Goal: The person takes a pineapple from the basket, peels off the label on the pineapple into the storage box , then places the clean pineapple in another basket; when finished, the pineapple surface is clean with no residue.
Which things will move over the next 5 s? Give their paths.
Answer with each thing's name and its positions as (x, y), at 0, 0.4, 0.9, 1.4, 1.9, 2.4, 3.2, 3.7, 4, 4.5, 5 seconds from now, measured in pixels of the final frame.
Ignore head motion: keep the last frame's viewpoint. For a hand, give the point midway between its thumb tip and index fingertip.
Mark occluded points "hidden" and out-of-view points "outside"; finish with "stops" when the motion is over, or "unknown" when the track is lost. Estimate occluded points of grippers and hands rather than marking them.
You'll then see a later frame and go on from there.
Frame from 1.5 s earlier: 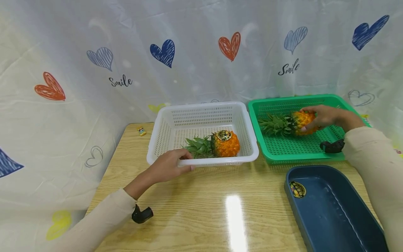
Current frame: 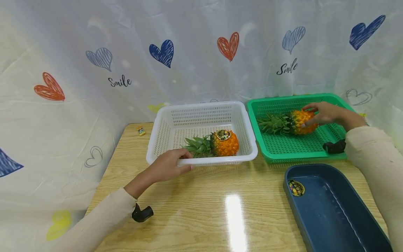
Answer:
left hand: (192, 165) (193, 165) (192, 166) (192, 165) (191, 165) (188, 164) (161, 140) (157, 140) stops
right hand: (301, 118) (302, 118) (304, 112) (297, 106) (280, 116) (263, 130) (245, 138) (231, 135) (224, 133) (219, 130) (215, 133)

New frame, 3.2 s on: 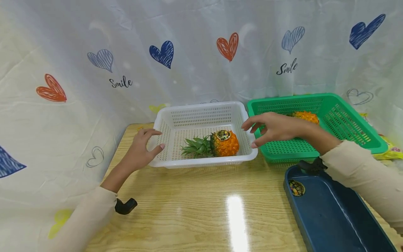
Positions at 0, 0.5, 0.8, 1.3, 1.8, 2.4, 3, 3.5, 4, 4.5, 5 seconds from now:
round black and yellow label: (224, 135) (224, 135) (224, 135) (224, 135) (224, 135) (224, 135) (218, 134) (217, 133) (217, 132) (218, 130) (218, 126)
right hand: (245, 138) (231, 135) (224, 133) (219, 130) (215, 133) (212, 135) (214, 141) (213, 142) (213, 140) (212, 137) (212, 133)

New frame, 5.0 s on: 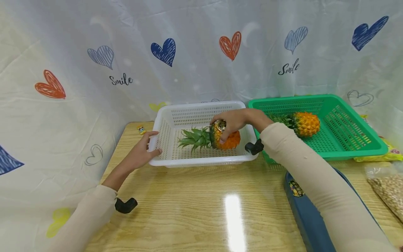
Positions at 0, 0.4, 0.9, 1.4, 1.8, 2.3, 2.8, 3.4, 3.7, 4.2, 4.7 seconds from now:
small orange pineapple: (216, 137) (216, 134) (217, 134) (219, 137) (223, 143) (226, 154) (228, 172) (229, 187) (229, 192) (230, 198) (232, 198)
round black and yellow label: (221, 125) (223, 123) (226, 122) (229, 126) (233, 132) (237, 145) (241, 162) (243, 177) (243, 183) (241, 189) (242, 189)
right hand: (213, 133) (213, 129) (214, 130) (216, 132) (220, 138) (223, 149) (226, 167) (228, 181) (227, 187) (228, 193) (231, 194)

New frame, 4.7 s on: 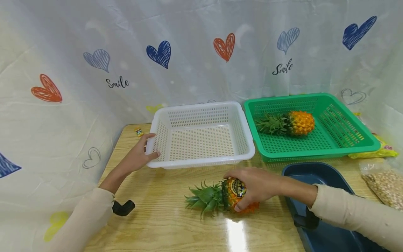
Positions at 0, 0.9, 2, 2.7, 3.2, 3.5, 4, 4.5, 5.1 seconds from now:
left hand: (156, 143) (149, 137) (211, 191) (215, 195) stops
right hand: (227, 193) (227, 193) (227, 190) (227, 189) (229, 186) (230, 181) (230, 182) (232, 183) (238, 183)

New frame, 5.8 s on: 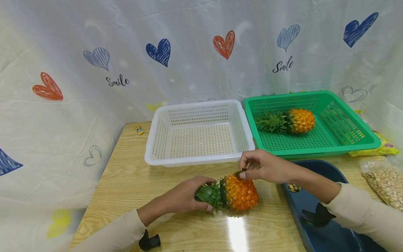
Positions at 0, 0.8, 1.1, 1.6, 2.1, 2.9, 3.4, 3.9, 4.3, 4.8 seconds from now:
round black and yellow label: (242, 174) (260, 176) (270, 179) (285, 184) (302, 192) (303, 206) (301, 204) (301, 208) stops
right hand: (241, 175) (257, 173) (265, 175) (279, 178) (299, 186) (298, 201) (299, 200) (300, 198) (300, 192) (292, 182)

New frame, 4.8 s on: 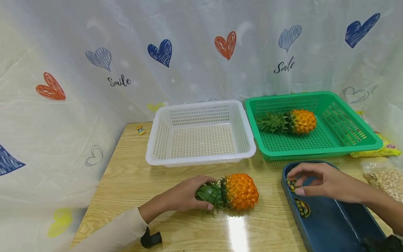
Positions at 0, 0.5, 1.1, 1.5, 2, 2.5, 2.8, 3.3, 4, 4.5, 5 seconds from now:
small orange pineapple: (230, 193) (229, 192) (230, 192) (230, 192) (229, 192) (229, 191) (230, 191) (229, 191) (232, 189) (239, 187) (247, 185)
left hand: (214, 193) (214, 193) (214, 192) (214, 192) (214, 191) (214, 191) (214, 191) (214, 191) (212, 187) (206, 178) (197, 164)
right hand: (293, 183) (270, 180) (248, 177) (239, 177) (230, 180) (225, 182) (224, 188) (225, 191) (228, 188) (236, 186) (245, 184)

